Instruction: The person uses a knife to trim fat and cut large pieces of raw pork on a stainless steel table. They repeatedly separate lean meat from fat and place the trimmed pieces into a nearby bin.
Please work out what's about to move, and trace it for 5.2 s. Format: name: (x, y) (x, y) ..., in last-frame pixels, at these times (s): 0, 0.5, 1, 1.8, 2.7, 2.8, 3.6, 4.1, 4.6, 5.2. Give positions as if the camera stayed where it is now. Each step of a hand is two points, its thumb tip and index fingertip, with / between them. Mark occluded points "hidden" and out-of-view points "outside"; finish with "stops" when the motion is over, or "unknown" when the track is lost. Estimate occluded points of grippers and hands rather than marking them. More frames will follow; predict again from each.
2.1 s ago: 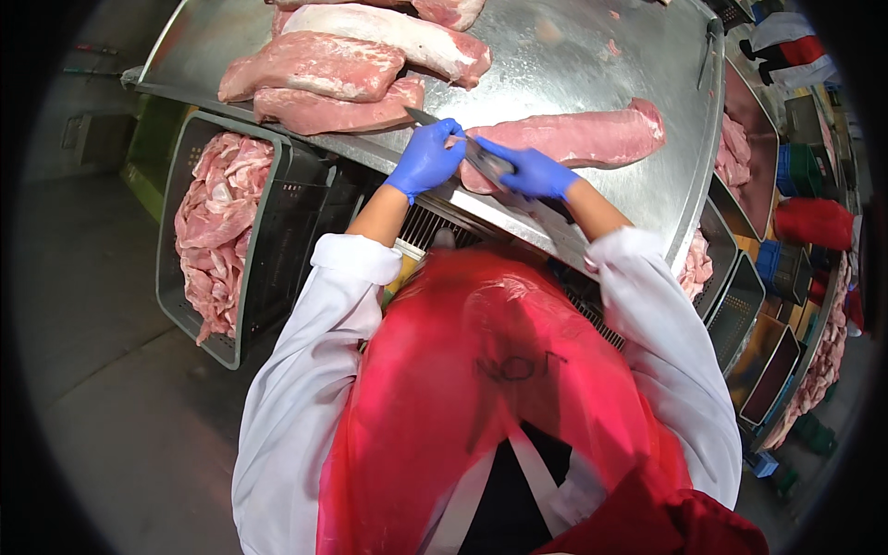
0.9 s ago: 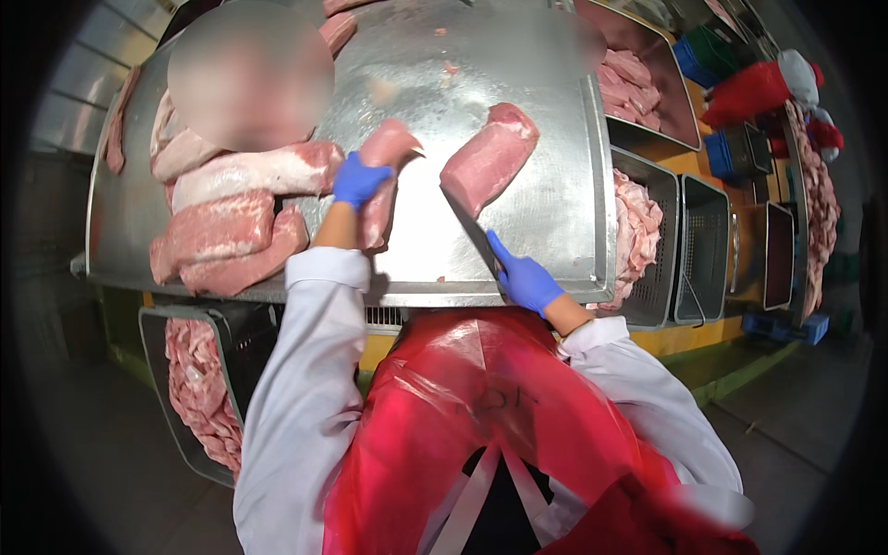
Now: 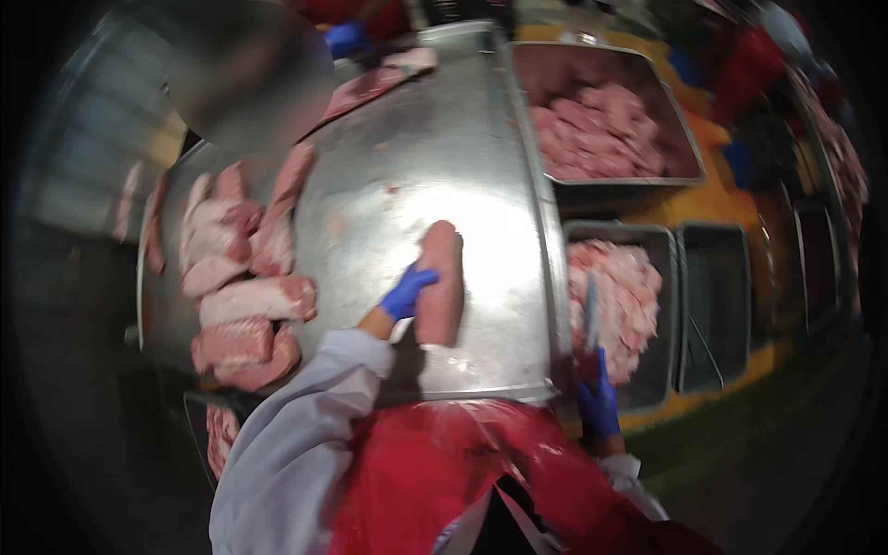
large black-handled knife: (592, 340) (587, 333) (547, 332) (565, 350) (449, 239) (448, 234) (440, 278) (408, 391) (552, 443) (597, 357)
long whole pork loin: (283, 211) (276, 206) (300, 213) (404, 304) (405, 267) (406, 267) (405, 269) (413, 267) (411, 253) (421, 284)
left hand: (443, 268)/(445, 253) (319, 218)/(285, 202) (316, 221)/(325, 214) (440, 273)/(434, 240) (423, 220)/(421, 187) (425, 219)/(423, 186) (419, 262)/(413, 230) (420, 247)/(410, 216) (410, 245)/(417, 222) (453, 318)/(452, 306)
right hand: (583, 384)/(602, 349) (582, 362)/(596, 322) (546, 375)/(556, 331) (557, 389)/(582, 353) (449, 248)/(459, 213) (448, 245)/(457, 212) (438, 281)/(448, 246) (412, 410)/(427, 373) (539, 466)/(572, 429) (591, 385)/(614, 341)

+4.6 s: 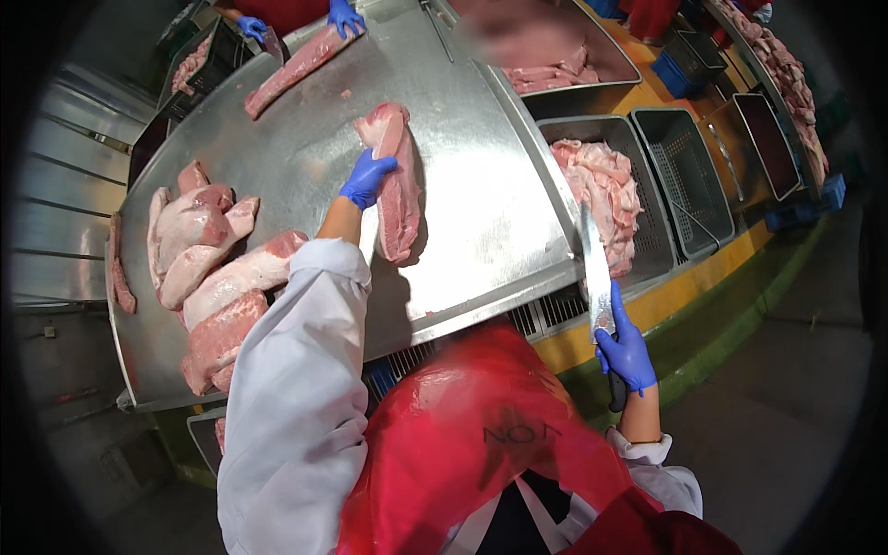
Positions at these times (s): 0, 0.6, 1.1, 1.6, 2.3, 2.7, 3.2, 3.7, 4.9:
large black-handled knife: (601, 305) (605, 215) (429, 214) (400, 269) (404, 338) (428, 195) (421, 150) (405, 150) (435, 156)
long whole pork loin: (394, 180) (410, 212) (406, 221) stops
long strip of lean pork: hidden (459, 202) (367, 219) (368, 194) (151, 426) (242, 517) (270, 495) hidden hidden
left hand: (395, 163)/(394, 147) (454, 227)/(450, 215) (360, 219)/(366, 207) (358, 206)/(365, 193) (141, 447)/(127, 418) (231, 520)/(225, 519) (278, 463)/(240, 471) (270, 369)/(242, 357) (399, 287)/(376, 265)
right hand: (599, 334)/(613, 284) (610, 242)/(613, 197) (435, 230)/(428, 190) (402, 278)/(385, 243) (439, 332)/(395, 315) (446, 210)/(419, 177) (433, 162)/(412, 131) (417, 163)/(404, 132) (436, 163)/(427, 128)

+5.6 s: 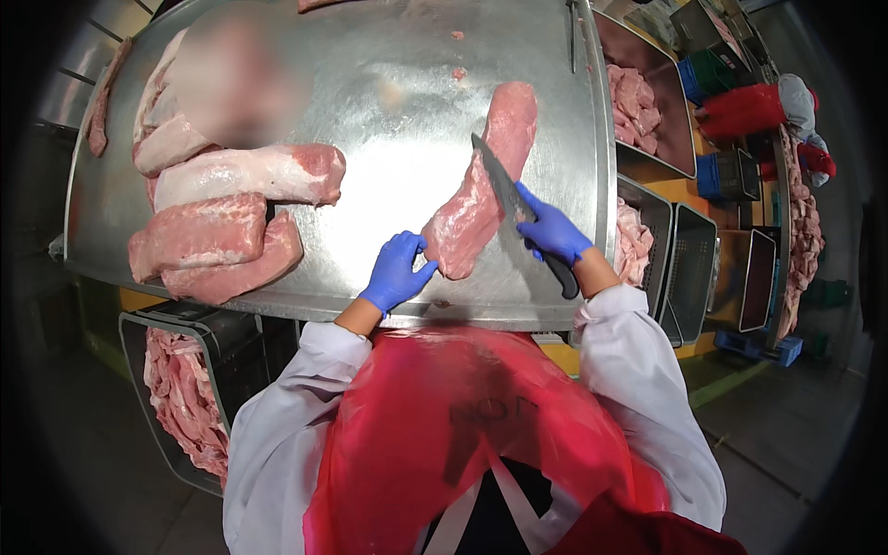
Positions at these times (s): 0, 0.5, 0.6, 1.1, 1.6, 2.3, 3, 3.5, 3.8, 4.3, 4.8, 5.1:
large black-handled knife: (520, 211) (551, 205) (522, 193) (483, 193) (505, 263) (471, 275) (507, 244) (555, 218) (601, 244) (620, 256) (600, 245) (578, 249)
long whole pork loin: (486, 183) (480, 187) (477, 192) (476, 184) (476, 184) (476, 184) (476, 184) (472, 179) (476, 155) (490, 154) (463, 199) (408, 168)
thin pork trimming: hidden hidden hidden (469, 164) (475, 169) (468, 178) (177, 475) hidden hidden hidden hidden hidden
left hand: (435, 266)/(423, 250) (466, 169)/(453, 174) (459, 177)/(451, 182) (475, 163)/(466, 167) (490, 153)/(482, 156) (484, 161)/(476, 163) (168, 489)/(169, 485) (442, 235)/(408, 192) (486, 198)/(456, 163) (480, 178)/(469, 174) (455, 223)/(460, 183) (390, 180)/(384, 144)
right hand: (521, 228)/(519, 187) (553, 224)/(560, 177) (523, 212)/(531, 168) (498, 212)/(480, 172) (512, 274)/(496, 231) (480, 284)/(465, 238) (520, 270)/(511, 224) (560, 245)/(566, 201) (595, 278)/(610, 238) (611, 289)/(632, 255) (594, 269)/(615, 237) (574, 261)/(590, 229)

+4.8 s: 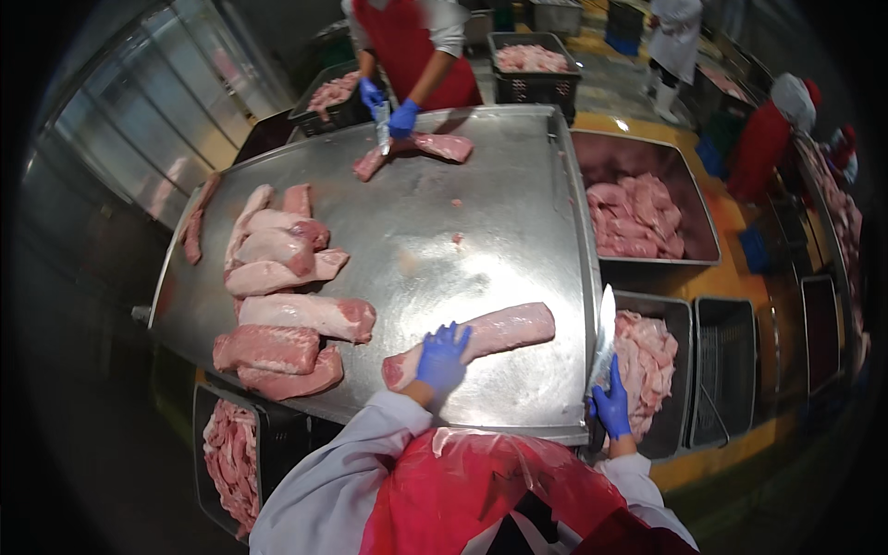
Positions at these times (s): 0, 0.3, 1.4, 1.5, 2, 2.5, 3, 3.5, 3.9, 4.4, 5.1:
large black-handled knife: (601, 368) (575, 374) (615, 356) (615, 356) (688, 377) (555, 381) (541, 313) (532, 298) (453, 360) (545, 313) (531, 369)
long whole pork loin: (472, 340) (428, 316) (427, 308) stops
honing steel: (556, 164) (556, 164) (541, 241) (530, 290) (478, 374) (492, 374) (493, 388) (496, 385) (455, 357) (398, 391) (480, 364)
left hand: (464, 360)/(466, 328) (413, 325)/(408, 298) (533, 277)/(528, 264) (523, 277)/(523, 265) (448, 339)/(443, 336) (478, 391)/(475, 387) (486, 408)/(480, 400) (486, 407)/(481, 403) (450, 381)/(458, 400) (394, 415)/(384, 404) (450, 390)/(450, 382)
right hand: (595, 391)/(616, 357) (570, 386)/(587, 354) (592, 380)/(614, 362) (597, 374)/(618, 357) (670, 392)/(690, 380) (558, 406)/(565, 365) (539, 328)/(549, 293) (531, 310)/(541, 278) (473, 389)/(456, 356) (550, 343)/(546, 346) (539, 387)/(536, 394)

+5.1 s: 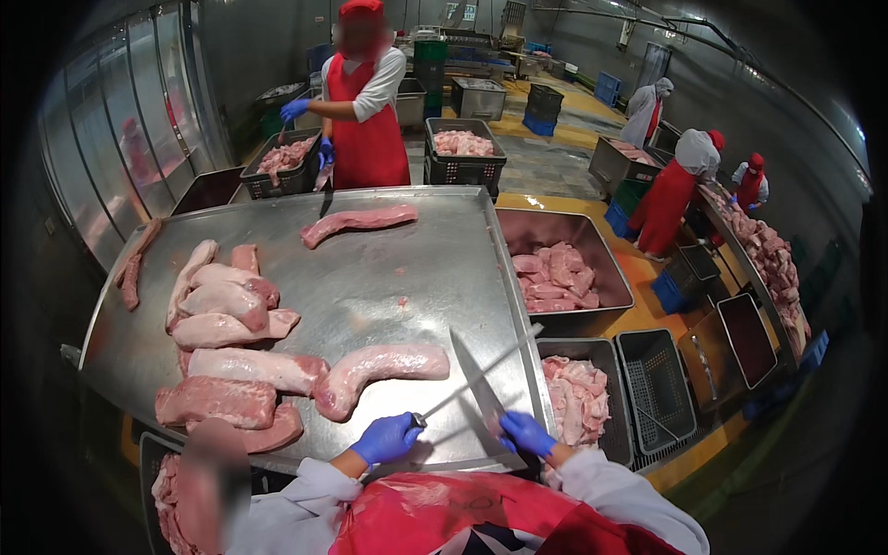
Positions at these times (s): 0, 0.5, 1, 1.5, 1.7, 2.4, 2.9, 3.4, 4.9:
large black-handled knife: (490, 405) (568, 428) (552, 403) (553, 408) (559, 408) (573, 428) (552, 400) (496, 378) (486, 413)
long whole pork loin: (377, 365) (377, 365) (379, 367) (393, 377) (445, 403) (429, 406) (419, 402) (411, 398) (430, 389)
honing steel: (455, 394) (478, 320) (500, 296) (500, 296) (500, 296) (500, 296) (500, 296) (500, 296) hidden
left hand: (421, 430)/(418, 424) (489, 350)/(483, 348) (437, 366)/(425, 344) (389, 420)/(371, 410) (436, 422)/(450, 394) (493, 404)/(493, 399) (482, 396)/(482, 386) (473, 376)/(464, 370) (487, 360)/(488, 358)
right hand: (500, 418)/(497, 427) (567, 442)/(565, 448) (553, 419)/(552, 419) (551, 426)/(550, 427) (557, 421)/(560, 423) (569, 438)/(565, 440) (547, 410)/(545, 408) (496, 389)/(505, 362) (479, 418)/(490, 393)

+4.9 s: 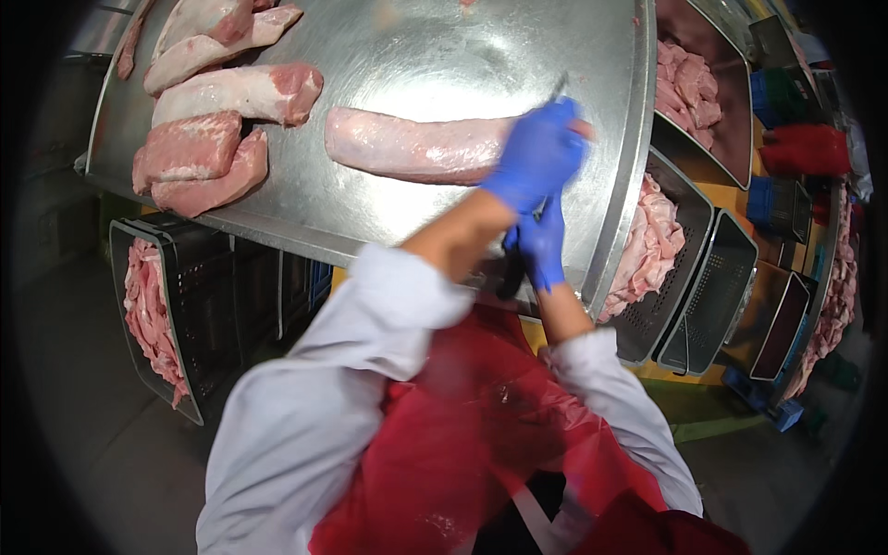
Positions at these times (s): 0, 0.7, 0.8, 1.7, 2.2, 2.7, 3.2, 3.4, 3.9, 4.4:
large black-handled knife: (534, 201) (518, 179) (518, 188) (441, 196) (424, 116) (358, 183) (365, 216) (526, 303) (446, 205) (477, 240)
long whole pork loin: (447, 150) (447, 150) (447, 150) (447, 150) (426, 108) (432, 117) stops
long strip of pork fat: (577, 130) (526, 123) (542, 124) (554, 136) (553, 119) (550, 150) (658, 34) (487, 181) (513, 183) (526, 191)
small pork end scrap: hidden hidden hidden hidden hidden hidden hidden (359, 181) (414, 201) (313, 123)
left hand: (577, 132)/(579, 130) (533, 130)/(519, 120) (567, 155)/(558, 140) (647, 163)/(634, 150) (675, 183)/(667, 176) (712, 274)/(711, 256) unknown
right hand: (521, 205)/(552, 174) (503, 201)/(528, 162) (502, 220)/(524, 181) (430, 197)/(463, 157) (405, 143)/(439, 108) (349, 146)/(363, 133) (386, 237)/(363, 184) (541, 336)/(527, 279) (469, 236)/(453, 190) (492, 265)/(481, 218)

